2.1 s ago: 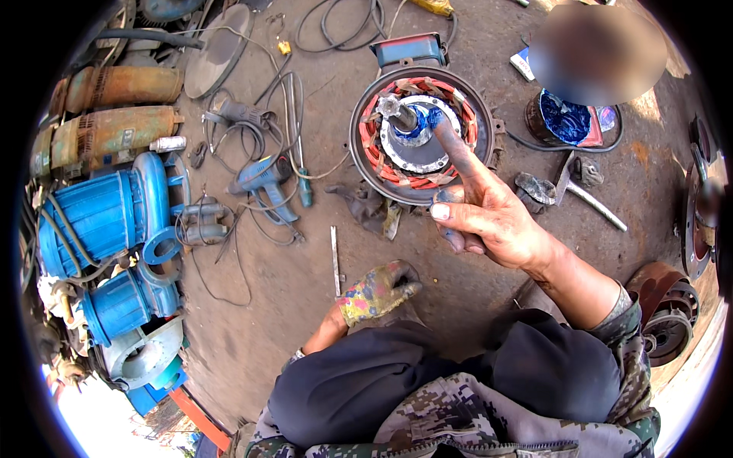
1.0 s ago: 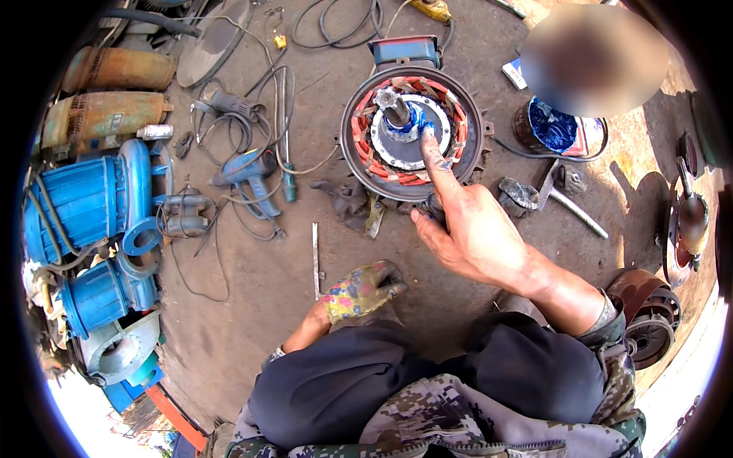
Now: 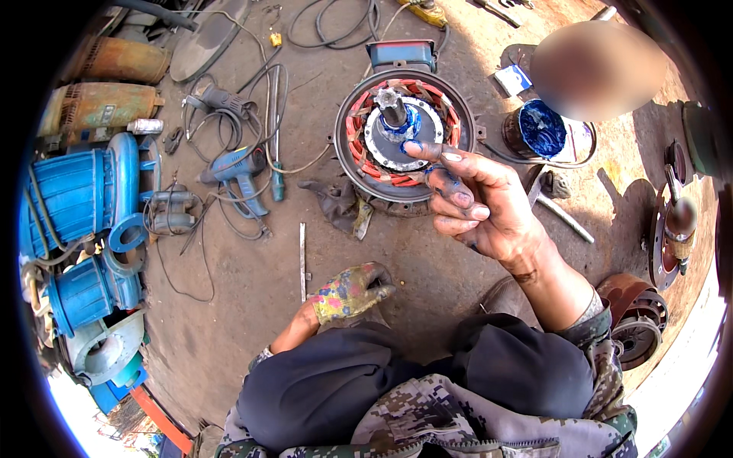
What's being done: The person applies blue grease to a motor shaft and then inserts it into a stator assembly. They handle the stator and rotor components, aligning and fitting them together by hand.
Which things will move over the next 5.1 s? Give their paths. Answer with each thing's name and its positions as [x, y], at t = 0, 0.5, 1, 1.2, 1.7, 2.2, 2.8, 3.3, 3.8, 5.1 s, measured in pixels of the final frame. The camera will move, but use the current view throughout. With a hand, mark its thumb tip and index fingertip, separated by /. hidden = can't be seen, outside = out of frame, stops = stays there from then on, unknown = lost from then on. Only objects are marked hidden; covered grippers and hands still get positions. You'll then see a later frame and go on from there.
left hand: [388, 293]/[384, 284] [387, 291]/[384, 282] [379, 289]/[378, 284] [376, 288]/[377, 284] [382, 288]/[379, 281] [400, 286]/[402, 272] [386, 284]/[386, 272] [382, 282]/[383, 272] [381, 282]/[381, 273] [369, 271]/[369, 265]
right hand: [456, 158]/[412, 150] [442, 203]/[417, 157] [407, 237]/[401, 164] [408, 260]/[393, 198] [423, 301]/[402, 274] [447, 308]/[426, 285] [443, 303]/[421, 278] [445, 302]/[423, 276] [444, 302]/[423, 274] [447, 297]/[431, 269]

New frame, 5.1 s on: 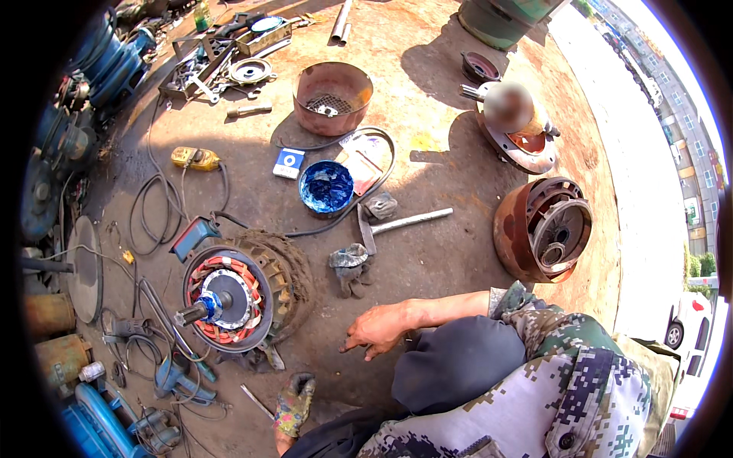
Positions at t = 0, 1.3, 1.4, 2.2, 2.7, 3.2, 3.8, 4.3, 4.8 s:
round cast-iron motor end cover with red interior: [480, 68] [480, 68] [480, 68] [480, 68] [480, 68] [474, 60] outside [564, 121] [469, 349]
left hand: [310, 383]/[309, 379] outside outside [403, 53]/[397, 68] [455, 71]/[439, 77] [451, 61]/[441, 62] outside [597, 157]/[564, 160] [451, 448]/[523, 397]
right hand: [371, 360]/[344, 350] [609, 320]/[596, 301] [614, 322]/[600, 305] [612, 345]/[604, 345] outside outside [563, 57]/[543, 60] [570, 88]/[533, 107] [504, 91]/[431, 165]

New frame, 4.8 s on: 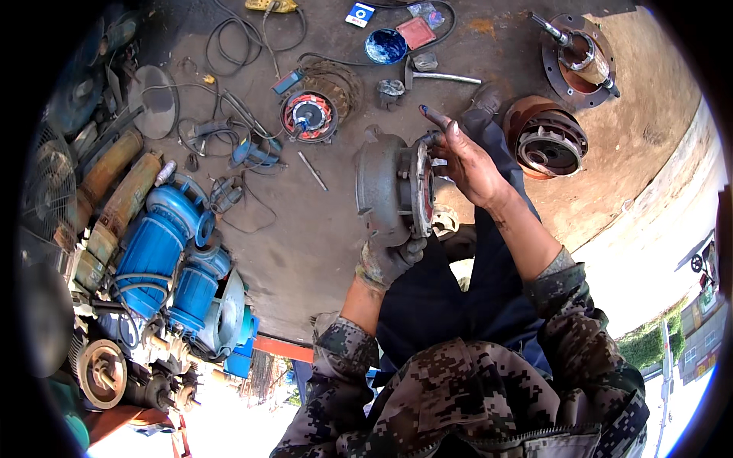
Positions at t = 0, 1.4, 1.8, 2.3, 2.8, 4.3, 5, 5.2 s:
round cast-iron motor end cover with red interior: [395, 187] [417, 205] [393, 193] [376, 184] [366, 176] [302, 148] [300, 136] [298, 136]
left hand: [383, 210]/[412, 209] [371, 227]/[398, 203] [358, 218]/[385, 201] [334, 207]/[356, 195] [325, 206]/[349, 194] [267, 176]/[294, 161] [272, 160]/[294, 147] [272, 160]/[291, 146]
right hand: [454, 121]/[422, 116] [480, 172]/[438, 130] [439, 183]/[416, 156] [435, 163]/[413, 153] [423, 143]/[402, 139] [350, 111]/[334, 113] [345, 96]/[333, 103] [343, 96]/[331, 102]

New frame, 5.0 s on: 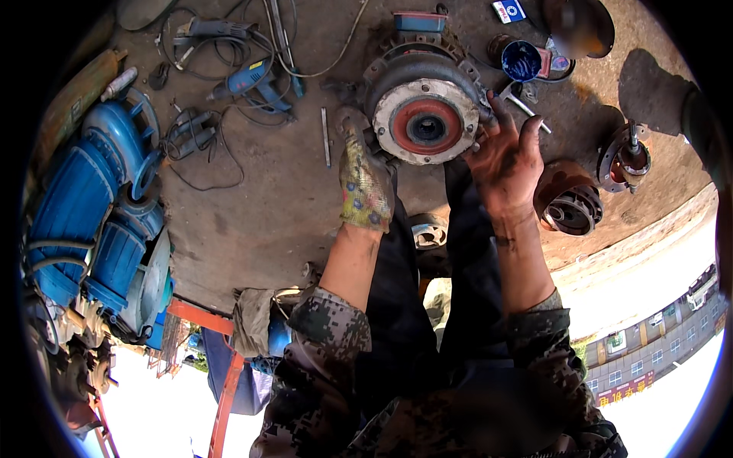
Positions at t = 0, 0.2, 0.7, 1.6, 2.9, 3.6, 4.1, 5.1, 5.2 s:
round cast-iron motor end cover with red interior: [424, 110] [422, 108] [423, 104] [422, 100] [425, 96] [426, 93] [426, 95] [434, 98] [432, 96]
left hand: [349, 119]/[375, 111] [349, 118]/[374, 108] [345, 115]/[378, 107] [349, 108]/[375, 97] [370, 72]/[378, 83] [380, 67]/[385, 79] [395, 92]/[390, 88] [429, 93]/[403, 82] [426, 89]/[403, 78]
right hand: [540, 119]/[486, 97] [539, 117]/[485, 95] [534, 110]/[483, 91] [529, 106]/[479, 88] [504, 131]/[466, 108] [499, 132]/[465, 113] [511, 134]/[472, 111] [505, 130]/[464, 117] [494, 123]/[454, 113]

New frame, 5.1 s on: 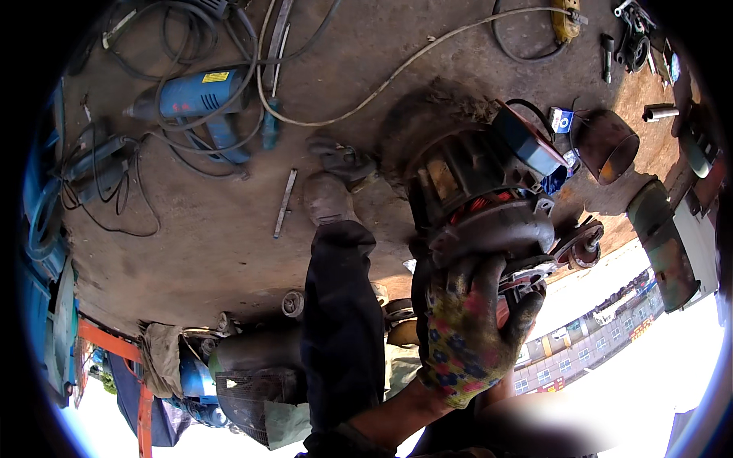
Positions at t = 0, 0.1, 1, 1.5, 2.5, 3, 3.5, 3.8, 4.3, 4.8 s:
left hand: [538, 299]/[505, 255] [541, 297]/[507, 252] [501, 286]/[487, 252] [458, 263]/[448, 241] [463, 255]/[452, 250] [459, 254]/[446, 246] [463, 257]/[447, 251] [462, 258]/[450, 249] [468, 254]/[454, 248] [445, 241]/[438, 231]
right hand: [537, 286]/[497, 254] [531, 278]/[489, 248] [546, 295]/[516, 257] [526, 287]/[515, 262] [525, 286]/[513, 254] [514, 286]/[510, 260] [506, 282]/[508, 259] [506, 280]/[508, 258] [507, 279]/[508, 258] [526, 272]/[526, 254]

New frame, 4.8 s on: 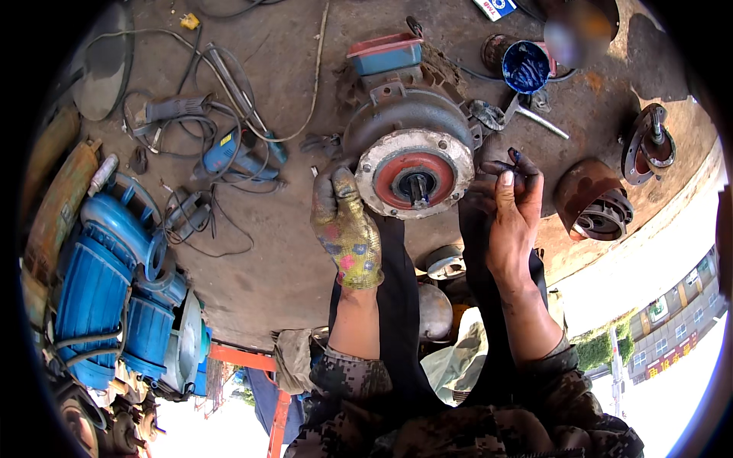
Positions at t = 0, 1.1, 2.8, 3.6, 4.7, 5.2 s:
round cast-iron motor end cover with red interior: [411, 155] [412, 159] [416, 189] [397, 280] [414, 269] [442, 230]
left hand: [341, 172]/[352, 167] [370, 169]/[369, 176] [354, 231]/[361, 225] [368, 269]/[372, 255] [330, 314]/[332, 286] [357, 255]/[357, 221]
right hand: [503, 173]/[509, 155] [481, 132]/[491, 113] [485, 201]/[518, 163] [442, 341]/[441, 335] [463, 331]/[472, 307] [547, 215]/[549, 178]

